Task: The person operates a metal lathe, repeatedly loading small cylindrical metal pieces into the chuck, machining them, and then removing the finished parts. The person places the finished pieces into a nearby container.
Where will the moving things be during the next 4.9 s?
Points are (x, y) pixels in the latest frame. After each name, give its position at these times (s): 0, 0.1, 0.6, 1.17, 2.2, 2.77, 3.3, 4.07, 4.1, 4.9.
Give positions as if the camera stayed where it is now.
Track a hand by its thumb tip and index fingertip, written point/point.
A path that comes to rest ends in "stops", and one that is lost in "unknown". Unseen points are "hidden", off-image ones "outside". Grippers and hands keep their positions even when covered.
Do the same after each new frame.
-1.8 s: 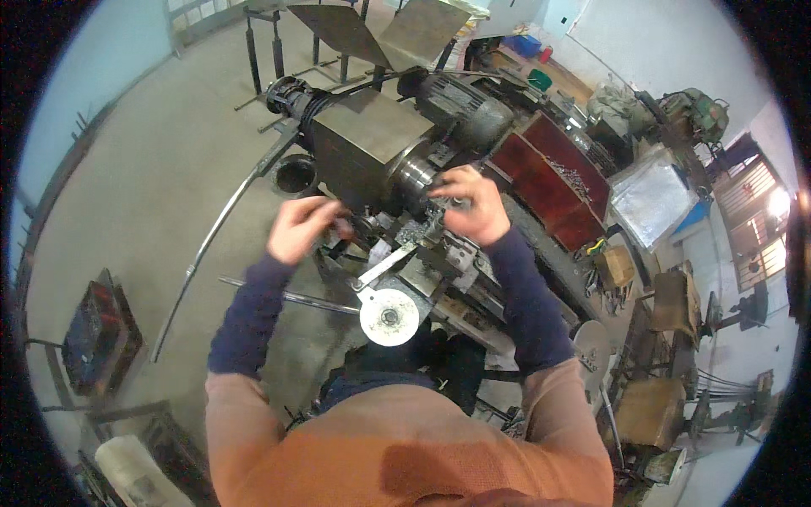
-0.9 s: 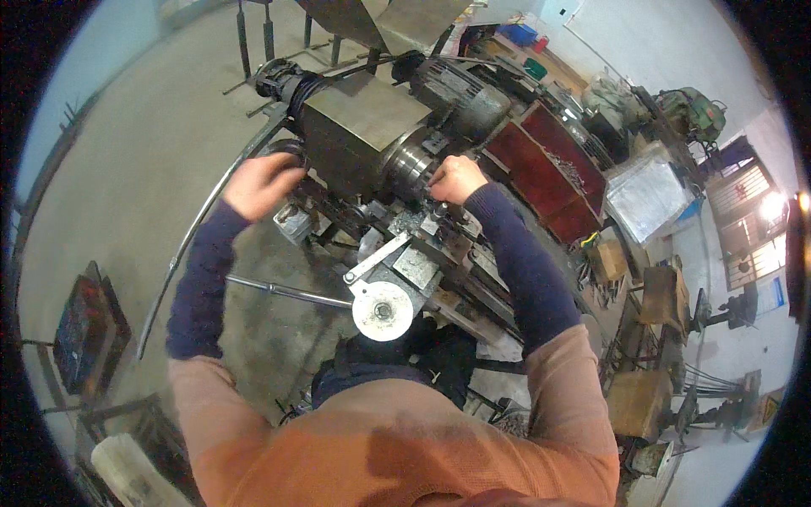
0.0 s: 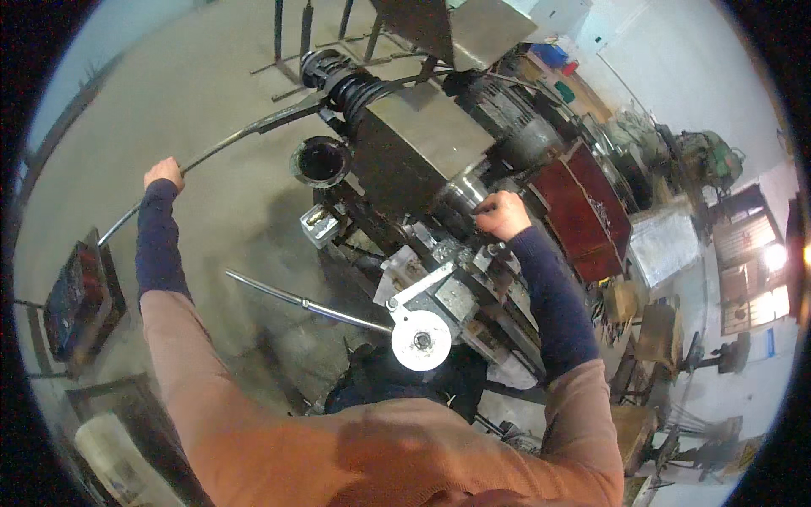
long curved steel lever: (203, 157) (223, 144) (266, 171) (266, 171) (266, 171) (266, 171) (266, 171) (266, 171) (266, 171) (248, 183)
steel lever with pale disc: (314, 307) (314, 307) (314, 307) (317, 303) (320, 296) (364, 259) stops
steel lever with gray disc: (604, 448) (604, 448) (604, 448) (587, 442) (570, 447) (560, 451) (588, 442) (590, 448) stops
lathe carriage with tool block: (482, 266) (482, 266) (482, 266) (494, 255) (499, 252) (509, 238) stops
left hand: (173, 177)/(174, 169) (199, 152)/(201, 142) (301, 203)/(302, 200) (235, 252)/(235, 251) (238, 238)/(240, 240) (308, 186)/(306, 186) (314, 188)/(314, 189) (313, 219)/(302, 217) (319, 222)/(309, 220) (212, 221)/(196, 228)
right hand: (481, 218)/(479, 211) (494, 224)/(490, 208) (588, 393)/(592, 382) (576, 442)/(586, 439) (564, 447)/(568, 453) (550, 449)/(553, 455) (582, 435)/(587, 439) (549, 429)/(555, 424) (558, 429)/(564, 424) (470, 222)/(472, 215)

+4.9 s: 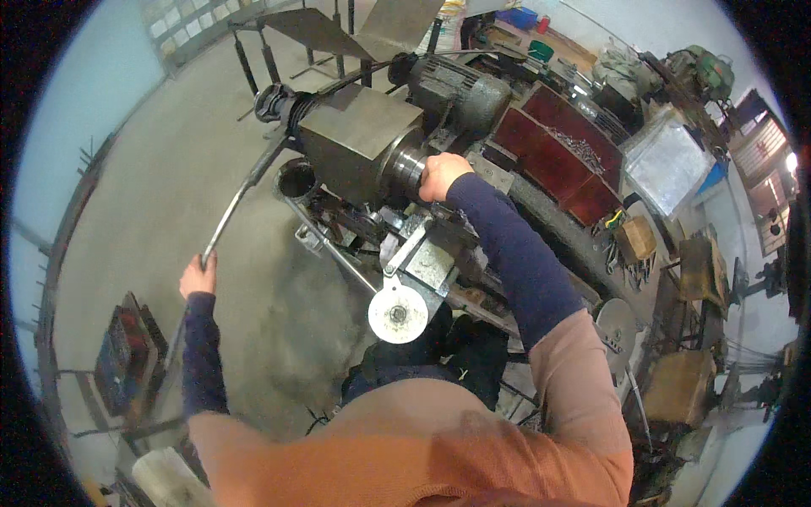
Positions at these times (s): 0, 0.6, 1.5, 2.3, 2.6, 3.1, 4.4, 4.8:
small metal cylinder: (423, 175) (490, 318) (505, 315) hidden hidden hidden hidden hidden
left hand: (215, 255)/(205, 266) (460, 311)/(476, 291) (496, 318)/(507, 310) (403, 255)/(405, 249) (341, 227)/(339, 220) (342, 220)/(337, 213) (519, 502)/(560, 504) (499, 318)/(501, 301)
right hand: (430, 192)/(433, 186) (496, 361)/(485, 329) (509, 360)/(496, 323) (582, 198)/(587, 164) (602, 334)/(611, 314) (547, 418)/(553, 413) (541, 382)/(551, 346) (530, 375)/(531, 337)

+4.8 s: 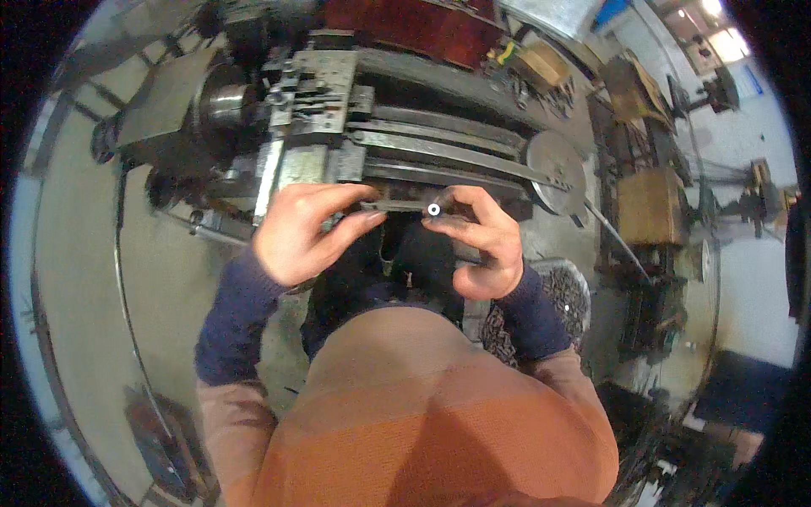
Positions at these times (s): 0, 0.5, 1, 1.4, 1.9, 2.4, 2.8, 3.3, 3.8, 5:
long curved steel lever: (119, 260) (119, 260) (119, 260) (128, 293) (106, 276) (93, 267) (99, 277) stops
steel lever with pale disc: (209, 233) (209, 233) (209, 233) (209, 233) (209, 233) (209, 233) (209, 233) (209, 233) (226, 235) (222, 289)
steel lever with gray disc: (618, 243) (618, 243) (618, 243) (618, 243) (618, 243) (618, 243) (618, 243) (613, 237) (585, 255) (589, 258)
lathe carriage with tool block: (317, 95) (317, 95) (317, 95) (317, 95) (317, 95) (317, 95) (317, 95) (345, 100) (330, 97) (329, 118)
small metal cylinder: (433, 209) (353, 193) (277, 102) (268, 103) (279, 102) (278, 101) hidden hidden hidden hidden
left hand: (375, 220)/(369, 198) (351, 200)/(341, 206) (130, 246)/(122, 240) (140, 321)/(134, 326) (104, 320)/(102, 319) (114, 260)/(108, 253) (188, 226)/(183, 223) (183, 230)/(186, 229) (194, 204)/(185, 207) (178, 300)/(177, 302)
right hand: (462, 266)/(436, 223) (394, 232)/(358, 211) (288, 114)/(282, 102) (281, 112)/(282, 98) (285, 111)/(285, 102) (288, 112)/(281, 102) (501, 160)/(495, 135) (601, 237)/(610, 232) (576, 266)/(587, 267) (582, 267)/(590, 271)

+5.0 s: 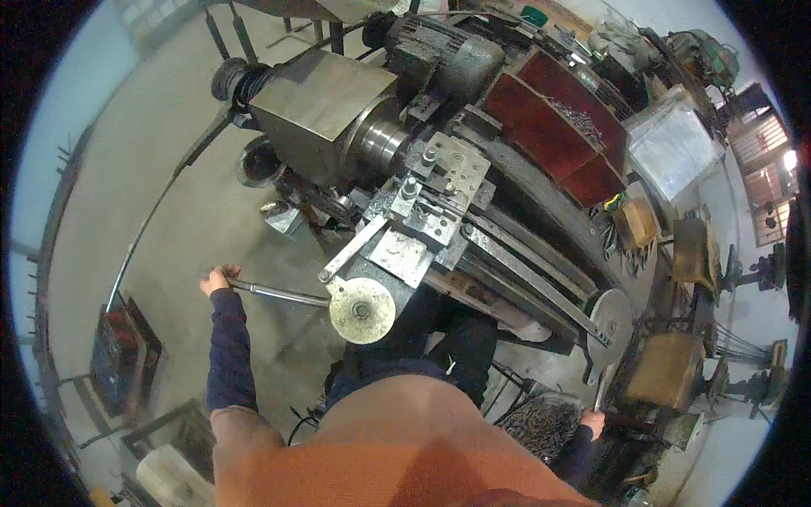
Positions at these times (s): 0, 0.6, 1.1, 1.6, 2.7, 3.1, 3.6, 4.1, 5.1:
long curved steel lever: (158, 203) (158, 203) (158, 203) (158, 203) (186, 230) (160, 258) (160, 258) (182, 235) (158, 203)
steel lever with gray disc: (597, 404) (600, 399) (632, 397) stops
small metal cylinder: hidden hidden hidden hidden (401, 151) (423, 225) (402, 181) (399, 148) hidden
left hand: (220, 267)/(217, 267) (218, 265)/(219, 266) (240, 214)/(236, 205) (286, 211)/(281, 207) (195, 265)/(179, 255) (404, 210)/(426, 227) (319, 199)/(321, 188) (182, 264)/(173, 263) (275, 215)/(268, 207)
right hand: (587, 409)/(592, 414) (591, 406)/(597, 416) (627, 387)/(638, 385) (598, 396)/(609, 391) (413, 156)/(412, 147) (430, 270)/(411, 240) (417, 195)/(405, 177) (402, 154)/(407, 152) (519, 202)/(511, 177)

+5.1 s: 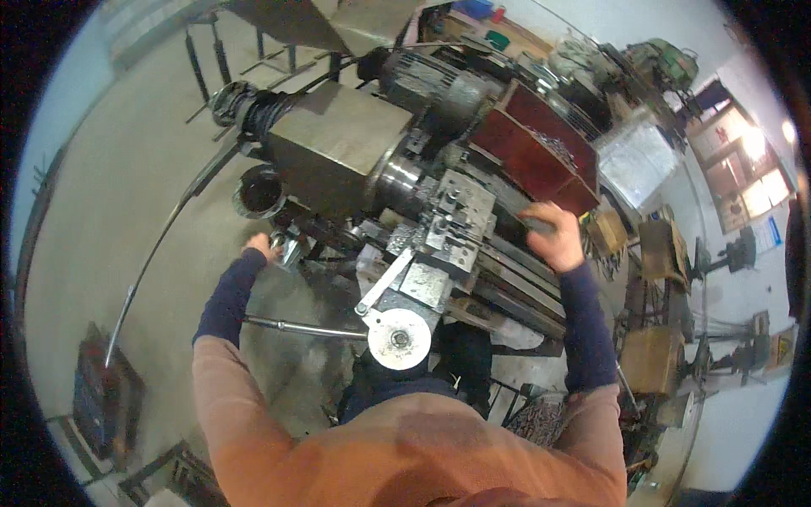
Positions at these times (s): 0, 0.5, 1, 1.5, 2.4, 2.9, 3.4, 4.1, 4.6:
steel lever with pale disc: (302, 328) (302, 328) (299, 327) (301, 324) (339, 283) (319, 278) (327, 273) stops
steel lever with gray disc: (627, 390) (620, 364) (600, 392) (590, 396) (590, 399) (614, 393) (625, 392) stops
lathe carriage with tool block: (456, 222) (456, 222) (458, 226) (463, 224) (470, 212) (465, 211) (473, 214) stops
left hand: (272, 247)/(263, 239) (233, 263)/(229, 250) (213, 294)/(214, 298) (205, 285)/(201, 282) (275, 224)/(276, 226) (252, 219)/(250, 226) (251, 215)/(254, 220) (283, 247)/(276, 242) (177, 211)/(168, 204)
right hand: (532, 235)/(525, 214) (612, 353)/(618, 344) (597, 399)/(597, 402) (578, 406)/(585, 406) (579, 408)/(589, 407) (602, 383)/(609, 379) (591, 392)/(612, 383) (589, 365)/(596, 352) (449, 210)/(443, 189)

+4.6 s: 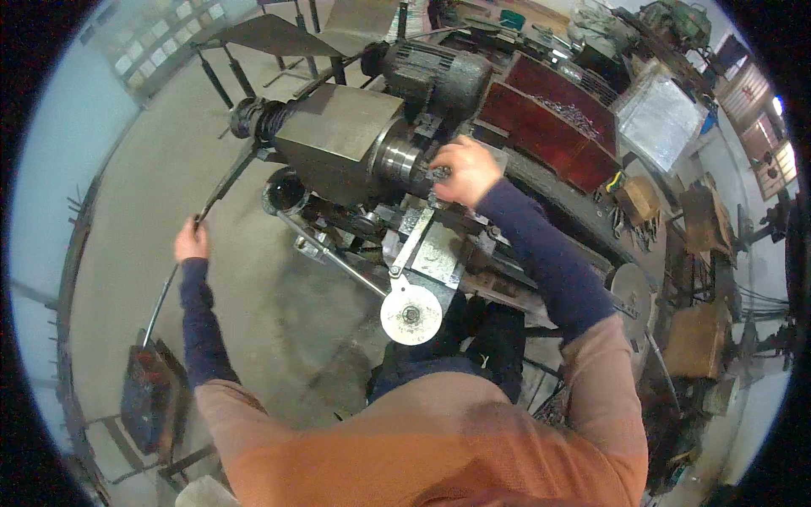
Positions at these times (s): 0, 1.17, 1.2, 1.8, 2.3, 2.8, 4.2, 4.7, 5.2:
long curved steel lever: (193, 231) (232, 262) (232, 262) (232, 262) (232, 262) (232, 262) (232, 262) (232, 262) (224, 264)
small metal cylinder: (431, 172) (500, 281) (504, 281) (504, 287) (539, 244) hidden hidden hidden hidden
small metal cylinder: hidden hidden hidden hidden hidden hidden (557, 305) (486, 267) (421, 169)
left hand: (204, 224)/(195, 219) (481, 286)/(496, 266) (499, 292)/(517, 273) (504, 294)/(507, 283) (428, 274)/(434, 262) (352, 258)/(346, 245) (485, 276)/(486, 260) (483, 274)/(473, 275) (215, 269)/(207, 260)
right hand: (445, 183)/(436, 164) (513, 321)/(499, 289) (515, 325)/(502, 293) (522, 332)/(500, 299) (549, 279)/(541, 253) (569, 238)/(575, 208) (560, 342)/(559, 314) (509, 298)/(492, 279) (430, 181)/(428, 176)

